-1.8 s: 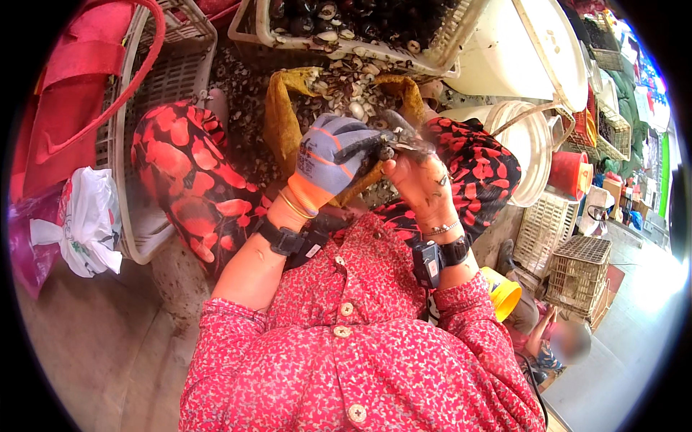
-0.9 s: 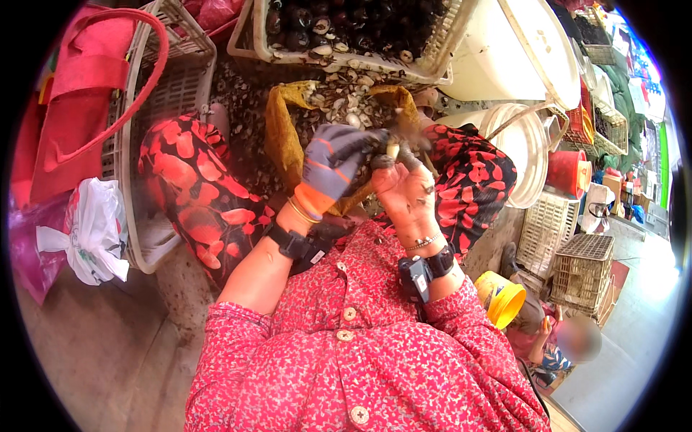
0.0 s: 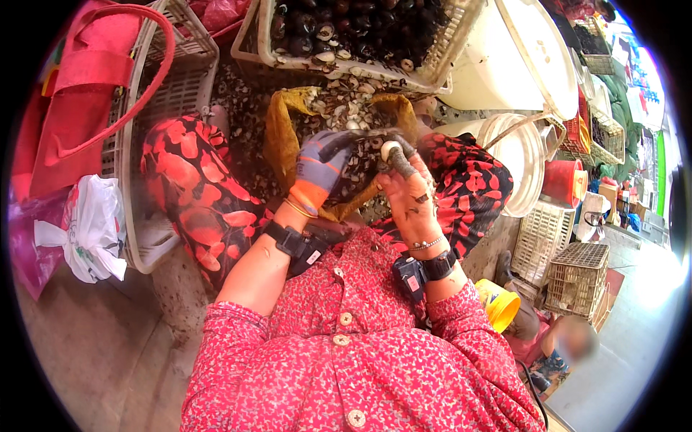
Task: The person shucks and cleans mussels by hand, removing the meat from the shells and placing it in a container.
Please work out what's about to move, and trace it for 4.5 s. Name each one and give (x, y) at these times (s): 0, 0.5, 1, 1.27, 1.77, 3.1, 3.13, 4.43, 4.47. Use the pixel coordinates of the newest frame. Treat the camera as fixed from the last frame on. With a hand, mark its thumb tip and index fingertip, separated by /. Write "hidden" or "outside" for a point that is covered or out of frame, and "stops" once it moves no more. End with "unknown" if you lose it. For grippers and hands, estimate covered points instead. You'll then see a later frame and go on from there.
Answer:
small peeling knife: (368, 134) (366, 134) (362, 133) (360, 136) (367, 138) (330, 101) (330, 100) (368, 135) (344, 131)
water chestnut: hidden hidden hidden hidden hidden (359, 70) (357, 81) (395, 155) (393, 155)
left hand: (352, 152)/(358, 137) (352, 149)/(357, 136) (352, 148)/(358, 135) (349, 152)/(361, 138) (355, 159)/(364, 139) (321, 124)/(321, 114) (324, 124)/(324, 113) (350, 150)/(362, 137) (342, 145)/(350, 131)
right hand: (409, 164)/(403, 141) (408, 155)/(400, 140) (407, 154)/(398, 142) (398, 161)/(394, 144) (403, 161)/(391, 147) (368, 80)/(361, 73) (364, 89)/(357, 81) (383, 170)/(391, 145) (383, 171)/(390, 146)

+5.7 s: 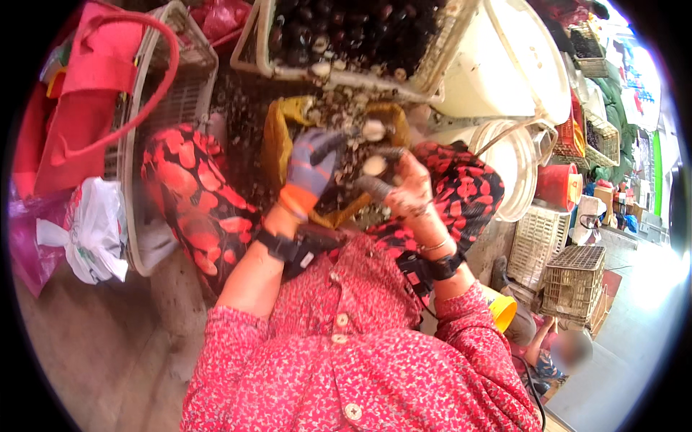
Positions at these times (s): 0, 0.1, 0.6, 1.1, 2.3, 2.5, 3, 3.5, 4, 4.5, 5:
small peeling knife: (350, 136) (369, 158) (340, 142) (343, 146) (349, 155) (346, 156) (353, 167) (367, 169) (371, 172) (329, 142) (324, 137)
water chestnut: (374, 166) (380, 166) (375, 165) (391, 157) (388, 154) (388, 159) (388, 170) (376, 165) (379, 165) (367, 177) (378, 169)
left hand: (334, 157)/(336, 138) (353, 171)/(350, 145) (344, 156)/(349, 146) (332, 157)/(338, 144) (333, 167)/(340, 155) (329, 168)/(339, 155) (336, 173)/(341, 166) (340, 168)/(354, 160) (339, 167)/(352, 159) (320, 158)/(331, 145) (318, 149)/(323, 136)
right hand: (360, 185)/(369, 160) (357, 180)/(362, 163) (377, 162)/(368, 153) (388, 162)/(386, 146) (376, 160)/(389, 138) (374, 166)/(383, 146) (381, 179)/(376, 166) (364, 174)/(367, 158) (362, 183)/(362, 157) (366, 187)/(366, 164) (372, 185)/(374, 158)

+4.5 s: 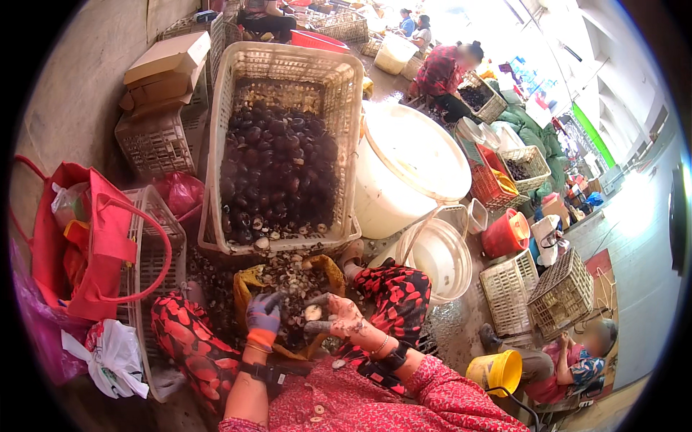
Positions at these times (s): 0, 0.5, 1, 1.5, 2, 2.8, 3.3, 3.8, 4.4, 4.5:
small peeling knife: (283, 295) (279, 291) (315, 307) (285, 295) (296, 293) (293, 294) (299, 293) (296, 295) (314, 302) (306, 295)
water chestnut: (314, 313) (319, 306) (319, 303) (312, 300) (313, 299) (315, 300) (318, 297) (315, 303) (326, 306) (319, 300)
left hand: (280, 307)/(286, 297) (277, 301)/(279, 291) (298, 312)/(305, 304) (289, 308)/(292, 297) (293, 308)/(296, 297) (291, 306)/(294, 294) (295, 305)/(298, 295) (292, 304)/(296, 294) (302, 311)/(304, 300) (300, 310)/(301, 298)
right hand: (314, 320)/(311, 305) (316, 318)/(314, 298) (326, 320)/(323, 309) (331, 306)/(322, 296) (321, 302)/(314, 296) (331, 304)/(323, 292) (338, 301)/(323, 291) (328, 300)/(323, 291) (334, 297)/(328, 294) (331, 296)/(324, 294)

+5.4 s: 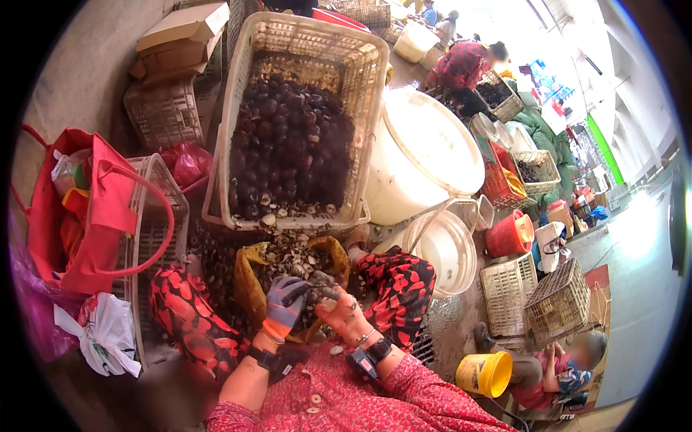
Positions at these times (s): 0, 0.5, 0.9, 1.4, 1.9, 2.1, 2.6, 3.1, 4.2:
small peeling knife: (316, 285) (293, 272) (289, 271) (290, 274) (295, 269) (297, 267) (289, 270) (301, 277) (316, 284)
left hand: (300, 292)/(304, 282) (283, 281)/(285, 272) (281, 282)/(282, 271) (280, 283)/(282, 273) (287, 281)/(289, 272) (288, 283)/(288, 274) (281, 279)/(281, 270) (291, 284)/(302, 276) (297, 287)/(299, 279)
right hand: (322, 297)/(320, 284) (325, 289)/(314, 274) (336, 270)/(325, 268) (339, 209)/(343, 204) (332, 209)/(329, 203) (328, 207)/(325, 201) (322, 209)/(322, 207) (320, 291)/(311, 282) (320, 295)/(319, 277)

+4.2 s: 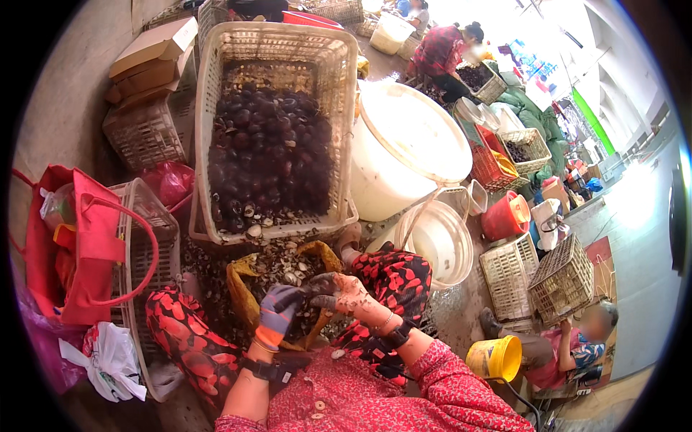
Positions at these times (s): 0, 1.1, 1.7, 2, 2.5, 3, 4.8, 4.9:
small peeling knife: (310, 289) (325, 295) (290, 274) (305, 282) (293, 290) (296, 285) (322, 294) (314, 289)
water chestnut: (322, 288) (321, 285) (316, 296) (303, 301) (308, 288) (328, 274) (323, 291) (323, 292)
left hand: (292, 295)/(293, 286) (299, 300)/(308, 288) (278, 292)/(277, 279) (298, 298)/(295, 283) (279, 293)/(283, 288) (285, 297)/(286, 286) (292, 298)/(299, 287) (295, 300)/(304, 288)
right hand: (315, 301)/(312, 283) (317, 300)/(312, 287) (310, 311)/(309, 291) (306, 311)/(310, 298) (305, 300)/(307, 285) (317, 283)/(323, 265) (312, 312)/(305, 297) (312, 315)/(303, 300)

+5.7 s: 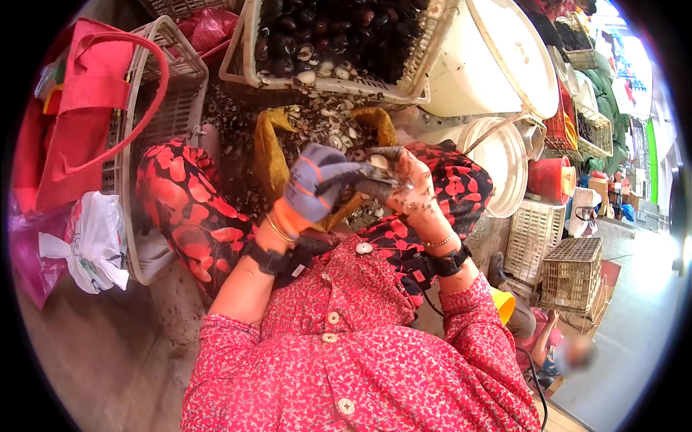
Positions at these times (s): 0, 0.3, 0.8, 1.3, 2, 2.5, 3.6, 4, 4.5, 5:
small peeling knife: (375, 173) (332, 140) (377, 169) (347, 150) (339, 155) (331, 152) (358, 153) (339, 150) (339, 150) (351, 153)
water chestnut: (379, 164) (380, 167) (381, 158) (373, 162) (369, 166) (365, 164) (370, 164) (373, 163) (364, 166) (367, 165)
left hand: (340, 175)/(356, 165) (315, 158)/(323, 141) (342, 175)/(357, 163) (332, 166)/(341, 151) (324, 168)/(331, 154) (327, 166)/(331, 153) (335, 166)/(346, 153) (333, 164)/(340, 151) (324, 164)/(332, 150) (336, 169)/(343, 155)
right hand: (359, 186)/(370, 160) (370, 176)/(374, 155) (395, 163)/(384, 157) (384, 163)/(373, 158) (386, 172)/(374, 157) (385, 173)/(378, 153) (386, 161)/(380, 145) (387, 164)/(376, 154) (378, 170)/(373, 152) (382, 168)/(373, 162)

